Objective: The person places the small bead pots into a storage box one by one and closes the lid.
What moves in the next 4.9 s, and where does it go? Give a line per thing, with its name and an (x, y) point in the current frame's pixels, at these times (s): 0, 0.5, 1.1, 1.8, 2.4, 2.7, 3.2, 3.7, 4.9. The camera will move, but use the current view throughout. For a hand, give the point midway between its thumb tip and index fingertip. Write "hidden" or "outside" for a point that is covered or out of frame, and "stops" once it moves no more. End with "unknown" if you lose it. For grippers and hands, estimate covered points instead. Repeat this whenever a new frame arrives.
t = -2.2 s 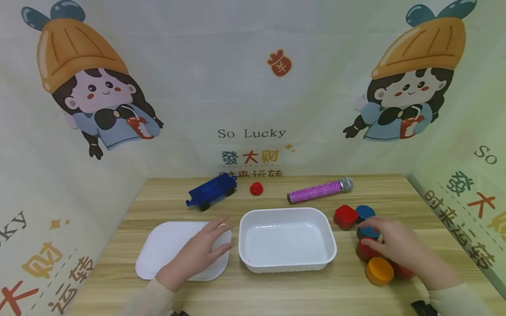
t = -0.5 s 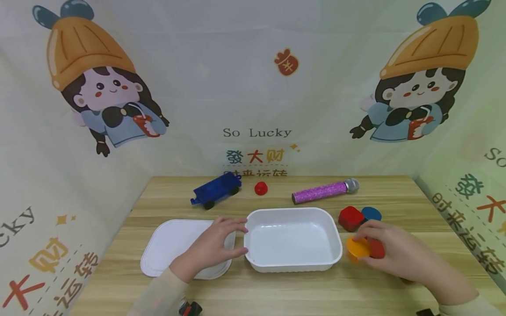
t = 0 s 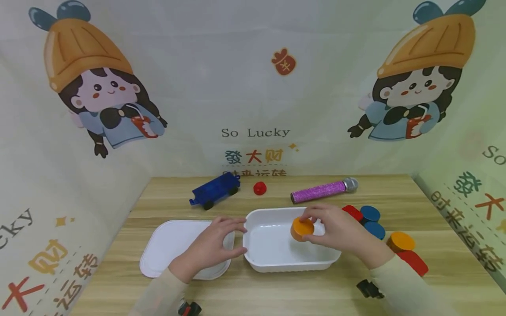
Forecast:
orange round bead pot: (302, 229) (265, 230) (260, 230) stops
red round bead pot: (372, 251) (372, 251) (372, 251) (372, 251) (372, 251) (372, 251) (372, 249) (371, 249) (361, 238)
right hand: (293, 226) (258, 225) (251, 225) (270, 225) (314, 223) (334, 228) (354, 242) (355, 245) (344, 235)

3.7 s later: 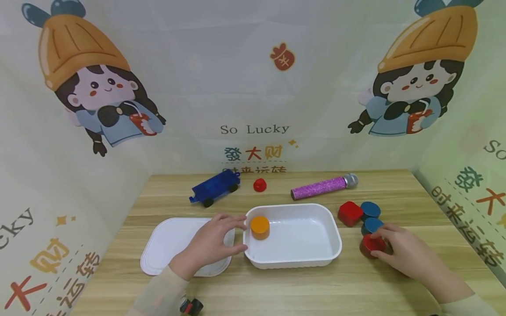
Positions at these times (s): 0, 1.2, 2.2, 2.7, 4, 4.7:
red round bead pot: (372, 246) (362, 235) (285, 240) (266, 249) stops
right hand: (355, 242) (345, 231) (275, 236) (258, 244) (275, 239) (327, 242)

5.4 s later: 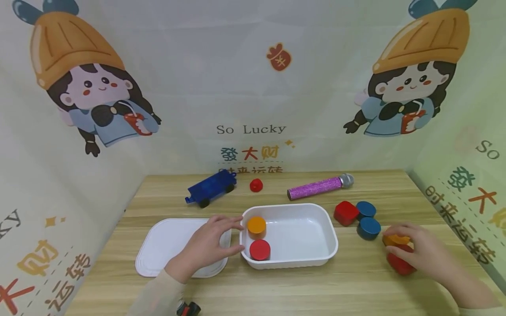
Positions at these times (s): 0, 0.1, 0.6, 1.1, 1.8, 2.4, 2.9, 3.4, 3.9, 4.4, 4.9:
red square bead pot: (401, 261) (401, 261) (404, 260) (400, 260) (354, 233) (309, 224) (284, 225) (278, 227) stops
right hand: (368, 238) (373, 240) (383, 250) (381, 254) (339, 232) (299, 223) (276, 222) (271, 222) (275, 223) (299, 219) (331, 217)

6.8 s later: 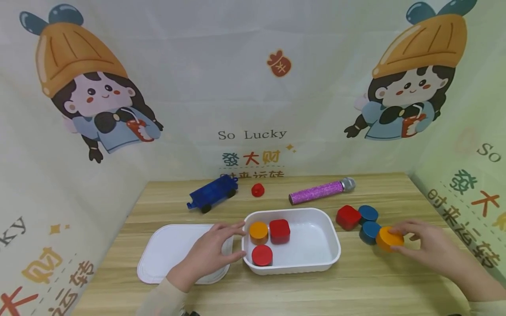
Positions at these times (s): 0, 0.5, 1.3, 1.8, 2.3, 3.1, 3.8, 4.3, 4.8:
orange round bead pot: (390, 239) (343, 233) (296, 250) (285, 253) stops
right hand: (373, 235) (331, 232) (287, 245) (278, 248) (279, 245) (313, 209) (329, 208) (330, 211) (325, 207)

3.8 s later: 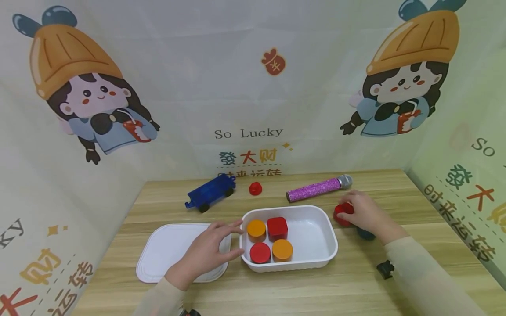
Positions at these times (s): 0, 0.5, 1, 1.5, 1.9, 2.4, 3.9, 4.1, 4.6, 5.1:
red square bead pot: (344, 214) (344, 214) (339, 207) (318, 211) (303, 223) (299, 227) stops
right hand: (326, 205) (328, 208) (322, 204) (304, 210) (291, 221) (287, 225) (333, 216) (344, 220) (353, 226) (351, 226)

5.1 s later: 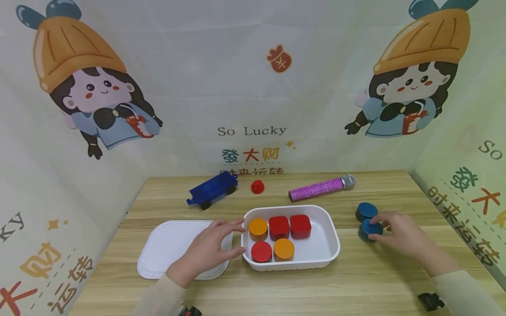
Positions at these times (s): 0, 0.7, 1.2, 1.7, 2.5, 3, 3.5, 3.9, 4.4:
blue round bead pot: (371, 230) (340, 224) (316, 237) (308, 247) stops
right hand: (354, 226) (327, 223) (306, 235) (298, 243) (295, 244) (301, 231) (334, 208) (345, 205) (349, 210)

